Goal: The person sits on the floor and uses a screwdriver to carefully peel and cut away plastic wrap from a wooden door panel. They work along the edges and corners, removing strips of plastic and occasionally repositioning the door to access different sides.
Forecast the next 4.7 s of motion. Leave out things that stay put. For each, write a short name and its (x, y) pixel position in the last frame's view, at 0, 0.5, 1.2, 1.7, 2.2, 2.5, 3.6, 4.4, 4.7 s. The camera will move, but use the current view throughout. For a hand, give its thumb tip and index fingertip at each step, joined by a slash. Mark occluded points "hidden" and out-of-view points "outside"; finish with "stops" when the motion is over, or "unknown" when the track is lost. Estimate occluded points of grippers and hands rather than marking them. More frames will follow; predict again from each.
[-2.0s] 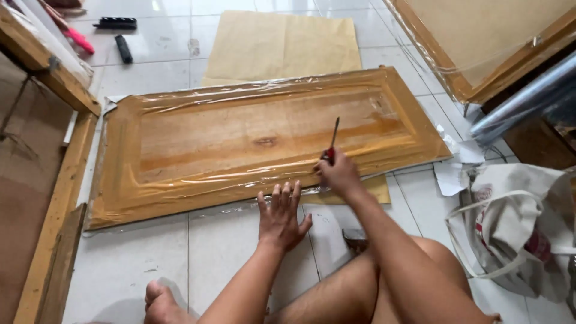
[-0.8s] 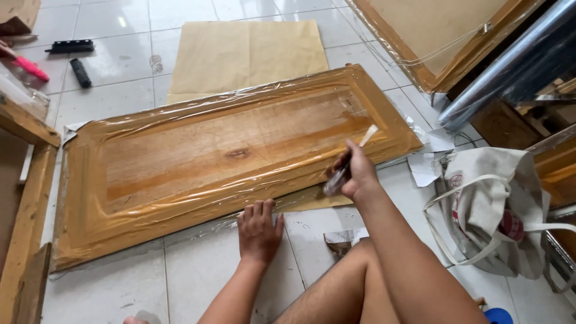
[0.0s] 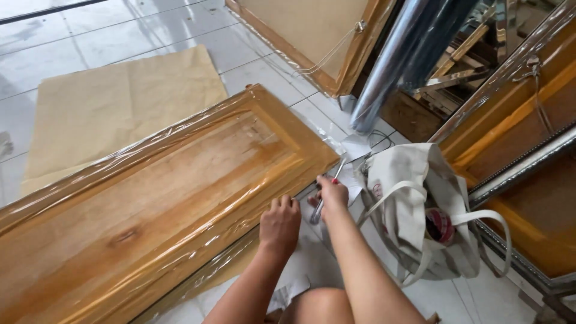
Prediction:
plastic-wrapped wooden door panel: (131, 229) (131, 229) (131, 229) (146, 201) (133, 220) (132, 214) (89, 196) (82, 197) (105, 185)
red-handled screwdriver with metal cutter: (333, 182) (340, 188) (226, 217) (245, 225) (239, 225) (239, 208) (190, 264) (228, 200) (226, 203)
tan paper sheet: (121, 112) (121, 112) (121, 112) (121, 112) (121, 112) (121, 112) (210, 178) (158, 173) (158, 173)
left hand: (293, 215)/(292, 206) (301, 206)/(303, 199) outside outside outside outside outside outside outside
right hand: (318, 177)/(320, 181) (332, 182)/(327, 187) (213, 189)/(206, 188) (231, 221)/(243, 211) (213, 203)/(232, 210) (217, 190)/(233, 191) (153, 278)/(180, 249) (217, 215)/(220, 197) (218, 228)/(228, 199)

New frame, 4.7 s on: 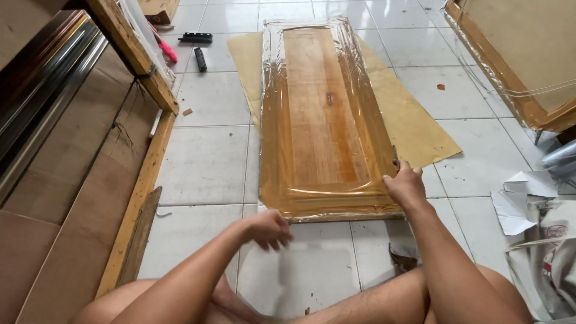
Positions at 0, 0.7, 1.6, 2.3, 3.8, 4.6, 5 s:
red-handled screwdriver with metal cutter: (397, 164) (319, 215) (302, 220) hidden (294, 225) (321, 198) (310, 189)
left hand: (291, 230)/(290, 231) (274, 221)/(288, 211) (275, 249)/(289, 226) (274, 259)/(292, 221) (273, 240)/(294, 215) (272, 241)/(297, 215) (277, 223)/(295, 214)
right hand: (383, 178)/(396, 163) (323, 221)/(317, 209) (300, 224)/(298, 216) (298, 221)/(299, 212) (287, 229)/(291, 216) (313, 196)/(313, 200) (306, 199)/(311, 197)

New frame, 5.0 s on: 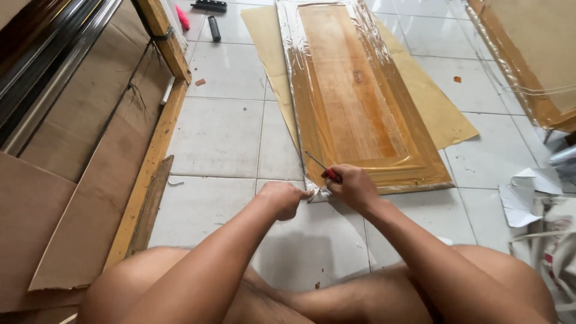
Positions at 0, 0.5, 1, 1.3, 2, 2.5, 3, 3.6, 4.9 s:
red-handled screwdriver with metal cutter: (329, 173) (308, 173) (313, 171) (315, 172) (315, 171) (318, 166) (327, 177) (335, 211) (324, 204)
left hand: (292, 205)/(310, 197) (295, 207)/(299, 208) (297, 210)/(299, 205) (295, 210)/(297, 207) (295, 208)/(303, 204) (297, 209)/(300, 206) (308, 203)/(314, 200) (294, 216)/(312, 200) (292, 230)/(312, 200)
right hand: (325, 182)/(330, 181) (308, 183)/(314, 185) (312, 185)/(319, 186) (313, 189)/(317, 186) (314, 183)/(320, 182) (315, 177)/(321, 180) (324, 189)/(328, 189) (334, 213)/(327, 201) (332, 224)/(325, 203)

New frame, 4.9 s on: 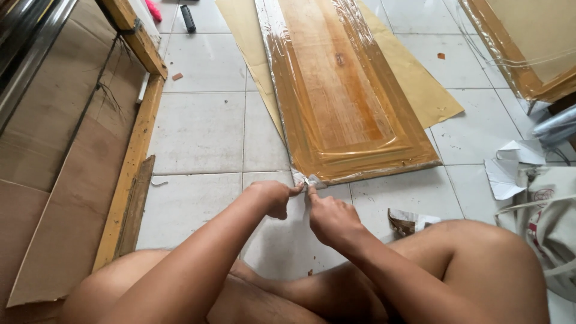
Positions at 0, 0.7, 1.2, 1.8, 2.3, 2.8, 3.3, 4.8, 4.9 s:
red-handled screwdriver with metal cutter: (311, 191) (321, 197) (321, 200) (305, 170) (301, 166) (301, 169) (305, 169) (307, 169) (311, 163)
left hand: (281, 219)/(300, 188) (285, 219)/(301, 184) (287, 219)/(300, 186) (286, 212)/(296, 191) (289, 203)/(298, 190) (286, 196)/(297, 176) (283, 198)/(295, 185) (285, 212)/(295, 190) (286, 212)/(295, 189)
right hand: (320, 211)/(312, 190) (323, 209)/(316, 186) (310, 216)/(310, 187) (307, 177)/(309, 178) (302, 176)/(307, 173) (304, 178)/(312, 178) (304, 180)/(309, 181) (304, 181)/(309, 180) (304, 180)/(309, 173)

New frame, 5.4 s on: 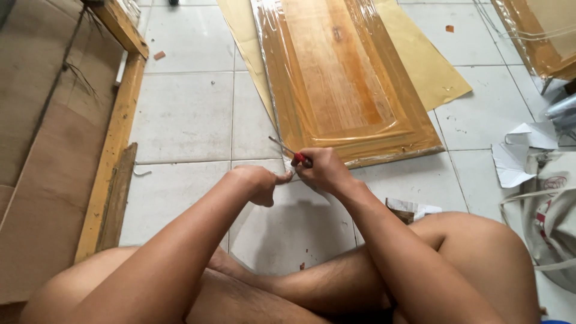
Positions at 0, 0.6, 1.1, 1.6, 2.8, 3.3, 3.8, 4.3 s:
red-handled screwdriver with metal cutter: (297, 157) (306, 150) (298, 159) (317, 167) (317, 188) (322, 161) (305, 158) (311, 154)
left hand: (269, 204)/(287, 177) (269, 205)/(286, 180) (269, 203)/(284, 182) (279, 190)/(292, 182) (274, 200)/(296, 175) (278, 199)/(295, 178) (279, 177)/(291, 166) (280, 184)/(293, 168)
right hand: (298, 170)/(298, 167) (303, 158)/(303, 160) (296, 171)/(303, 172) (321, 177)/(316, 162) (319, 190)/(319, 198) (308, 144)/(318, 168) (301, 170)/(306, 172) (304, 166)/(312, 170)

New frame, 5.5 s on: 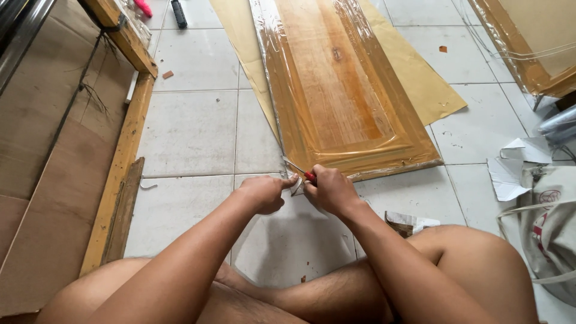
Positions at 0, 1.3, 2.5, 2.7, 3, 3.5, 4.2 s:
red-handled screwdriver with metal cutter: (309, 176) (308, 171) (313, 172) (318, 176) (318, 176) (321, 174) (331, 202)
left hand: (282, 201)/(295, 181) (281, 202)/(294, 181) (283, 199)/(297, 178) (296, 200)/(305, 187) (302, 202)/(304, 188) (298, 196)/(298, 191) (285, 194)/(304, 183)
right hand: (308, 186)/(313, 185) (303, 186)/(307, 183) (304, 185)/(313, 175) (314, 193)/(320, 187) (314, 191)/(322, 189) (319, 187)/(325, 186) (337, 211)/(337, 201)

